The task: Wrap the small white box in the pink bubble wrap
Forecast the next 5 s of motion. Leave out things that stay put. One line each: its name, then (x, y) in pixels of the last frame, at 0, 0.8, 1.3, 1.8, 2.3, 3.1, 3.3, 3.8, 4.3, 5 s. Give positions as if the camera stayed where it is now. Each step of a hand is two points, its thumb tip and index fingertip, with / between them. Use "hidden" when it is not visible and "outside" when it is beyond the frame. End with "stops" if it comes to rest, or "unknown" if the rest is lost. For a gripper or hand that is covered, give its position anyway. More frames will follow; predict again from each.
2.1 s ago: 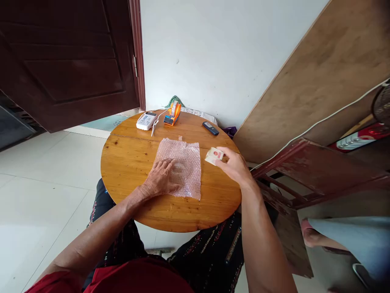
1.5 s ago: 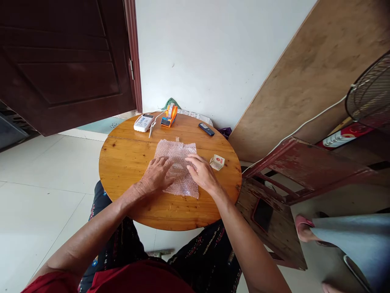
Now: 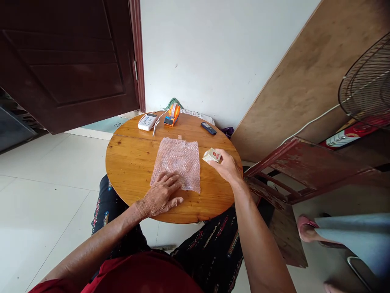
small white box: (212, 156) (180, 163) (184, 162) stops
pink bubble wrap sheet: (177, 164) (177, 163) (176, 161) (180, 157) (180, 157) (179, 156) (177, 156) (173, 157) (175, 157) (185, 157)
left hand: (183, 200)/(182, 187) (172, 191)/(176, 182) (173, 189)/(173, 183) (173, 161)/(172, 162) (181, 160)/(175, 162) (180, 163)/(179, 159) (177, 162)/(178, 160) (160, 162)/(156, 159) (163, 163)/(160, 165) (178, 166)/(181, 168)
right hand: (209, 161)/(210, 152) (184, 169)/(182, 153) (186, 178)/(186, 182) (195, 162)/(198, 167) (193, 161)/(196, 166) (191, 165)/(186, 166) (182, 169)/(178, 171) (174, 170)/(175, 168) (173, 169)/(174, 168) (186, 170)/(185, 156)

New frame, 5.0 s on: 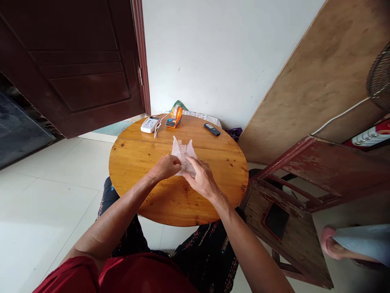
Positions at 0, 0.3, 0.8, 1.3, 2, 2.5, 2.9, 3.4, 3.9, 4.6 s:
left hand: (177, 168)/(181, 169) (177, 168)/(180, 169) (179, 169)/(182, 170) (180, 169)/(183, 169) (182, 170)/(185, 158) (183, 166)/(185, 158) (181, 168)/(184, 157) (182, 168)/(188, 165) (181, 168)/(186, 168) (181, 168)/(184, 166)
right hand: (185, 171)/(184, 157) (200, 170)/(204, 162) (194, 166)/(197, 156) (186, 163)/(186, 154) (185, 169)/(183, 158) (186, 171)/(181, 155) (192, 162)/(191, 152) (188, 160)/(181, 153) (183, 151)/(186, 149) (183, 150)/(186, 151)

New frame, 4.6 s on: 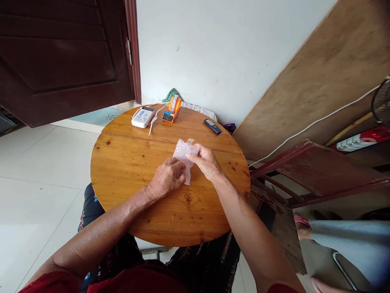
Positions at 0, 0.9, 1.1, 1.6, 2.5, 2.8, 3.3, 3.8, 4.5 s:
small white box: hidden hidden (184, 175) (182, 171) (181, 168) (179, 167) stops
pink bubble wrap sheet: (185, 160) (182, 179) (184, 174) (182, 170) (181, 168) stops
left hand: (181, 173)/(185, 171) (174, 180)/(185, 168) (181, 175)/(180, 171) (183, 171)/(179, 150) (181, 166)/(180, 151) (180, 162)/(178, 150) (180, 159)/(178, 151) (180, 164)/(178, 150) (178, 161)/(174, 147)
right hand: (186, 154)/(189, 154) (189, 181)/(183, 180) (188, 173)/(186, 172) (185, 158)/(184, 162) (185, 157)/(184, 160) (184, 160)/(181, 162) (185, 165)/(179, 165) (184, 168)/(180, 168) (193, 160)/(191, 155)

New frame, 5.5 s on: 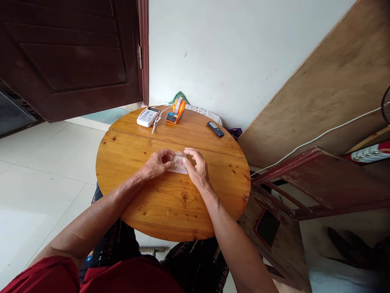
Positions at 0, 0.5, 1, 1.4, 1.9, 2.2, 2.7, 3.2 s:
left hand: (173, 164)/(175, 157) (174, 164)/(175, 157) (176, 165)/(176, 157) (179, 165)/(176, 157) (177, 164)/(176, 157) (179, 161)/(175, 157) (181, 161)/(175, 157) (173, 155)/(170, 151)
right hand: (184, 159)/(183, 153) (186, 156)/(186, 148) (182, 149)/(179, 150) (181, 154)/(176, 157) (183, 163)/(176, 163) (179, 161)/(177, 163) (182, 159)/(181, 164) (186, 164)/(181, 156)

